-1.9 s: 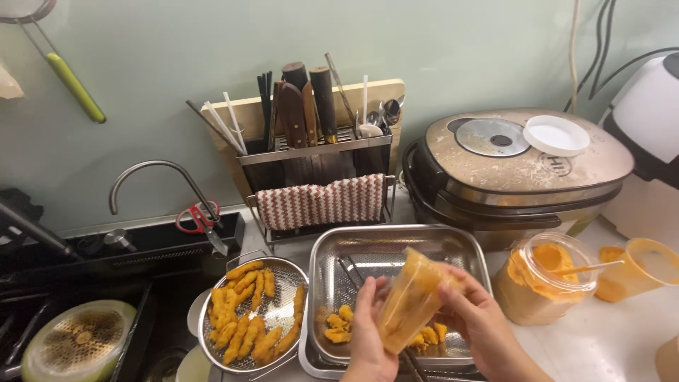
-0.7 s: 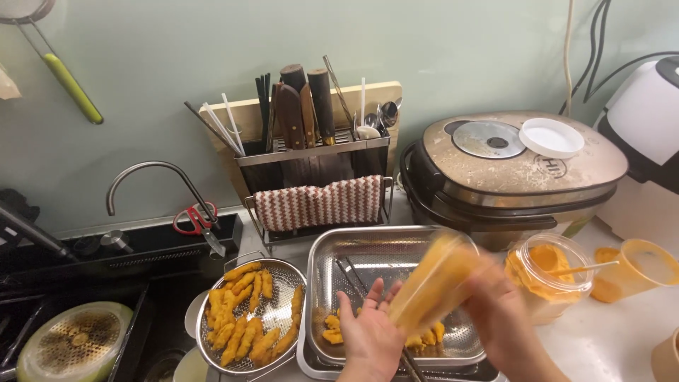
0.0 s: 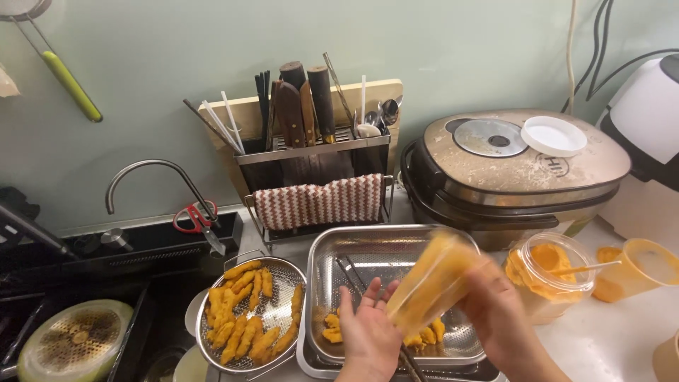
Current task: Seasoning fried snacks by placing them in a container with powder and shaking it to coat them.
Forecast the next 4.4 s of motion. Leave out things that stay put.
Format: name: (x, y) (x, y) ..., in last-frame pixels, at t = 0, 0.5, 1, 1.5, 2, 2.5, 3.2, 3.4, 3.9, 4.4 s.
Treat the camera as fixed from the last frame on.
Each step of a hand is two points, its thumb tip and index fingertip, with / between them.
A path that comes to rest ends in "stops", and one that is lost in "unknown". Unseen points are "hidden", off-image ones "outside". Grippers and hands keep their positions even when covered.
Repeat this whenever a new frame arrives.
clear plastic shaker cup: (431, 283) (433, 278) (427, 302) (416, 304) (414, 299) (411, 301) (471, 250) (447, 276) (443, 278) (419, 303)
round powder-coated cup lid: (456, 245) (461, 242) (449, 265) (440, 271) (438, 266) (431, 269) (514, 228) (481, 244) (476, 242) (440, 269)
batch of seasoned fried snacks: (431, 285) (433, 281) (421, 312) (412, 312) (411, 307) (407, 309) (467, 257) (447, 281) (441, 285) (415, 311)
left hand: (343, 286)/(381, 280) (361, 281)/(384, 282) (396, 290)/(438, 329) (339, 286)/(385, 277) (340, 286)/(384, 278) (360, 283)/(377, 280) (361, 275)/(416, 288) (338, 282)/(385, 273) (336, 282)/(379, 275) (357, 276)/(390, 278)
right hand: (465, 273)/(453, 254) (465, 269)/(457, 252) (466, 289)/(457, 247) (465, 283)/(455, 258) (458, 276)/(448, 256) (453, 276)/(445, 258) (478, 268)/(465, 242) (469, 281)/(458, 260) (469, 278)/(452, 255) (459, 280)/(452, 259)

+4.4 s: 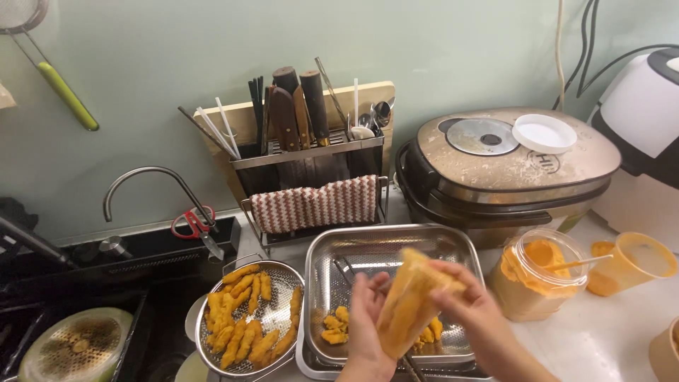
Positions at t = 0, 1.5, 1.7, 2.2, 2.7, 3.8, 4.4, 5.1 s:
clear plastic shaker cup: (413, 305) (434, 309) (361, 298) (329, 320) (457, 303) outside outside outside
round powder-coated cup lid: (433, 271) (521, 357) stops
pair of long dark chopsticks: (349, 276) (349, 276) (349, 276) (349, 276) (607, 294) outside outside outside
batch of seasoned fried snacks: (408, 312) (429, 308) (357, 301) (323, 317) (457, 303) outside outside outside
left hand: (351, 279)/(383, 280) (456, 344)/(430, 289) (390, 331)/(361, 280) (350, 338)/(325, 297) (457, 329)/(439, 277) outside outside outside
right hand: (451, 280)/(443, 259) (548, 335)/(578, 322) (490, 332)/(487, 310) (399, 315)/(386, 309) (652, 279)/(622, 283) outside outside outside

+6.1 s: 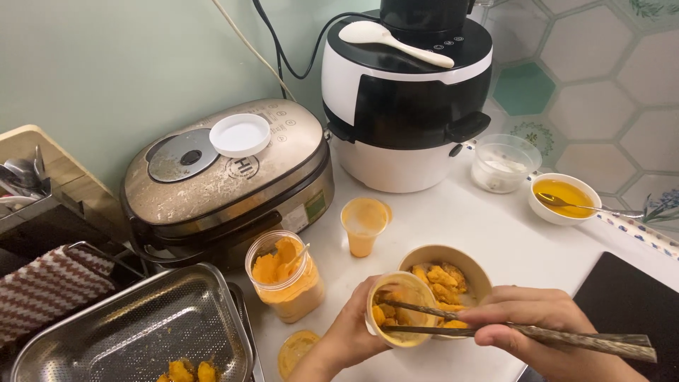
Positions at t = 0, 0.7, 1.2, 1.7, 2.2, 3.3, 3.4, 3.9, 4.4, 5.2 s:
clear plastic shaker cup: (400, 310) (381, 297) (402, 306) (418, 314) (403, 291) (376, 288) (380, 292) (410, 314) (405, 307) (404, 303)
pair of long dark chopsticks: (515, 331) (569, 268) (537, 316) (497, 332) (567, 280) (568, 289) (559, 298) (516, 338) (523, 295) (512, 323)
batch of seasoned fried snacks: (388, 312) (373, 301) (389, 306) (411, 312) (415, 287) (444, 288) stops
left hand: (412, 340)/(397, 281) (390, 330)/(374, 274) (406, 334)/(395, 278) (417, 338)/(413, 284) (399, 323)/(388, 278) (379, 317)/(360, 277) (381, 318)/(362, 277) (399, 328)/(393, 284) (392, 326)/(388, 284) (394, 318)/(383, 276)
right hand: (485, 337)/(470, 319) (560, 247)/(544, 257) (498, 313)/(483, 297) (447, 330)/(449, 327) (588, 256)/(559, 267) (548, 266)/(532, 275) (539, 275)/(527, 284) (465, 339)/(456, 322) (499, 265)/(483, 286) (477, 303)/(471, 300)

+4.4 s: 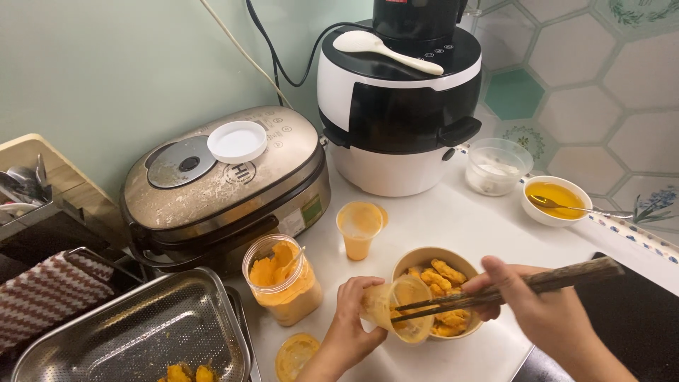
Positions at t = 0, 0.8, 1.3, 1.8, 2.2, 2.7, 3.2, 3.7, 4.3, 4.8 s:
clear plastic shaker cup: (399, 308) (398, 303) (374, 287) (406, 304) (375, 297) (398, 308) (216, 354) outside outside outside
pair of long dark chopsticks: (507, 291) (498, 320) (539, 282) (471, 317) (553, 273) (565, 247) (372, 248) outside outside outside
left hand: (387, 326)/(382, 285) (388, 318)/(377, 278) (380, 307)/(356, 274) (409, 320)/(386, 277) (380, 319)/(358, 282) (404, 337)/(390, 290) outside/(214, 336) outside outside outside
right hand: (488, 264)/(474, 285) (468, 302)/(462, 299) (521, 262)/(510, 265) (437, 314)/(431, 302) (549, 244)/(526, 254) (580, 225)/(550, 231) (409, 197)/(401, 210) outside outside outside

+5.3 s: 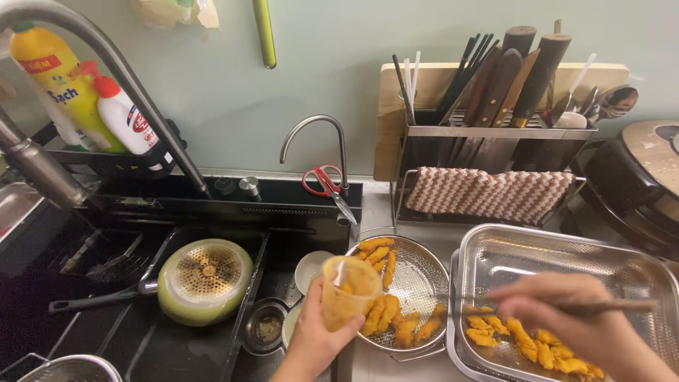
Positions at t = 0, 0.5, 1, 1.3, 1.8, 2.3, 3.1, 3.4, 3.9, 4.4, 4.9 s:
clear plastic shaker cup: (348, 292) (349, 302) (342, 297) (355, 299) (363, 290) (342, 287) (354, 293) (369, 298) (356, 289) (364, 289) (351, 289)
pair of long dark chopsticks: (552, 307) (539, 283) (479, 258) (469, 263) (513, 274) (476, 304) (493, 290) (531, 271) (470, 296) (520, 266) (423, 248)
batch of golden fried strips: (384, 310) (384, 310) (384, 310) (384, 310) (365, 292) (342, 294) (353, 298) (365, 302) (355, 299) (363, 299) (351, 296)
left hand: (360, 320)/(332, 279) (356, 331)/(327, 282) (360, 327)/(330, 275) (368, 330)/(340, 276) (383, 324)/(358, 267) (362, 312)/(329, 259) (373, 320)/(343, 265) (393, 329)/(358, 265) (379, 311)/(348, 263) (392, 321)/(359, 266) (376, 313)/(344, 264)
right hand: (503, 298)/(495, 287) (529, 270)/(510, 282) (479, 244)/(469, 248) (465, 244)/(452, 257) (520, 259)/(493, 261) (457, 290)/(454, 300) (471, 282)/(470, 283) (559, 244)/(524, 259) (458, 282)/(450, 287) (527, 242)/(494, 256) (407, 248)/(410, 245)

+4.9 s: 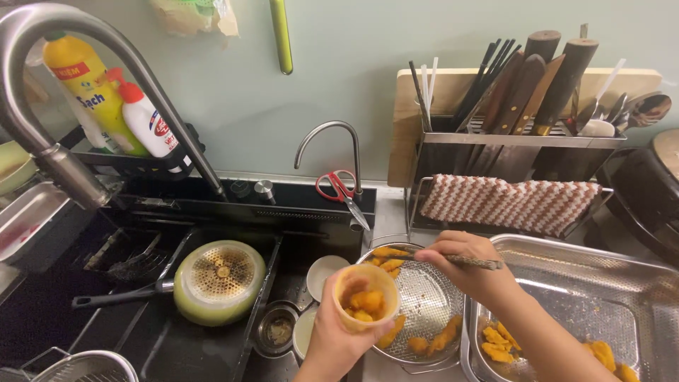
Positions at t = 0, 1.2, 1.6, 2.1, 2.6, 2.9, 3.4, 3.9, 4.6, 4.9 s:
clear plastic shaker cup: (365, 297) (341, 288) (359, 297) (379, 306) (354, 281) (348, 284) (370, 295) (369, 291) (538, 337) (678, 367)
pair of long dark chopsticks: (440, 258) (466, 306) (515, 304) (559, 288) (519, 306) (481, 307) (549, 281) (570, 289) (597, 369) outside
batch of golden fried strips: (365, 303) (340, 289) (356, 298) (373, 307) (352, 282) (347, 285) (365, 298) (366, 280) (534, 333) (678, 364)
left hand: (391, 323)/(359, 272) (366, 308)/(333, 263) (384, 326)/(354, 272) (405, 338)/(374, 275) (376, 301)/(352, 259) (374, 304)/(347, 262) (398, 323)/(362, 266) (389, 306)/(371, 261) (575, 381)/(526, 283) outside/(665, 325)
right hand: (423, 258)/(426, 254) (462, 289)/(451, 298) (506, 287)/(495, 293) (603, 265)/(561, 276) (504, 293)/(496, 295) (459, 301)/(457, 299) (599, 251)/(555, 268) (578, 265)/(548, 262) outside/(579, 368) outside/(670, 364)

